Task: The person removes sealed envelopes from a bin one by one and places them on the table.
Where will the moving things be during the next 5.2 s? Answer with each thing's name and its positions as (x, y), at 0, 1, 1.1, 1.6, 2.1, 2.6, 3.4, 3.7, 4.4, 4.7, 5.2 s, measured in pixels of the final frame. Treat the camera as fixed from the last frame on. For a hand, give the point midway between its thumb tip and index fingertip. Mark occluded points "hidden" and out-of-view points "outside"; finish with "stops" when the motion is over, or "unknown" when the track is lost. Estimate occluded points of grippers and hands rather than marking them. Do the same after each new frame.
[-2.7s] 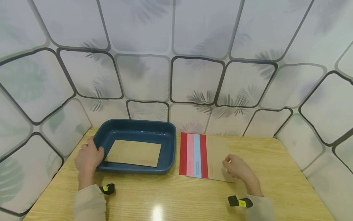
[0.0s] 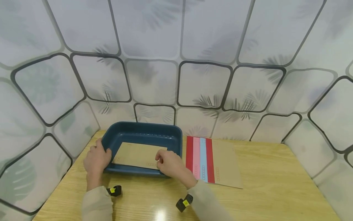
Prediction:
right hand: (158, 162) (149, 158) (149, 158) (150, 159) (151, 161) stops

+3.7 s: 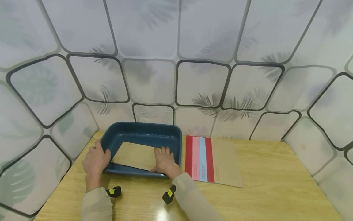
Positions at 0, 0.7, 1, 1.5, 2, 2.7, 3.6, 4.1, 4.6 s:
brown paper envelope: (138, 156) (139, 156) (141, 155) (141, 156) (140, 154) (141, 153) (152, 147) (153, 152) (160, 147)
right hand: (152, 159) (151, 159) (151, 161) (153, 160) (155, 151) (157, 148) (165, 146) (165, 152) (172, 152)

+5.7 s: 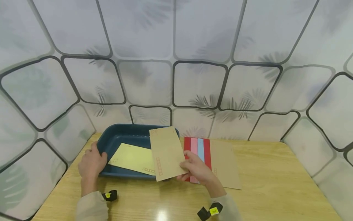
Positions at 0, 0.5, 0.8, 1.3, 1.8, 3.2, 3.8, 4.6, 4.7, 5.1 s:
brown paper envelope: (168, 153) (170, 151) (180, 152) (198, 151) (222, 151) (231, 163) stops
right hand: (179, 160) (181, 158) (190, 158) (208, 158) (231, 160) (242, 173) (244, 172) (247, 174) stops

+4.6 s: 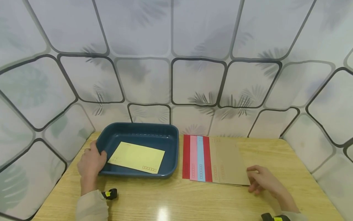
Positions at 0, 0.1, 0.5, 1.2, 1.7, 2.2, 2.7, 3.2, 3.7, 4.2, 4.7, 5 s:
right hand: (247, 171) (248, 171) (250, 171) (250, 165) (236, 155) (212, 152) (182, 154) (161, 158) (155, 162) stops

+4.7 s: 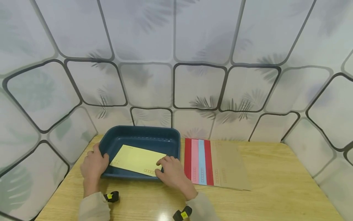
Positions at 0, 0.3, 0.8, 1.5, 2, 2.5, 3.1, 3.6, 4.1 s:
right hand: (157, 167) (156, 165) (149, 163) (151, 166) (152, 167) stops

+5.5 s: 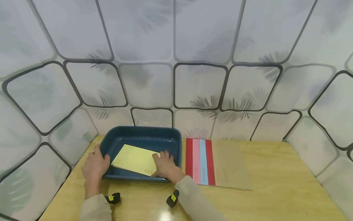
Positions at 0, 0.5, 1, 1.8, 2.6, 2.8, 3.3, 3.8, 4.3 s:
yellow envelope: (138, 160) (138, 161) (139, 161) (139, 162) (136, 162) (135, 161) (137, 160) (148, 154) (157, 153)
right hand: (152, 166) (152, 165) (152, 164) (153, 167) (152, 155) (151, 153) (152, 150) (161, 147) (169, 150)

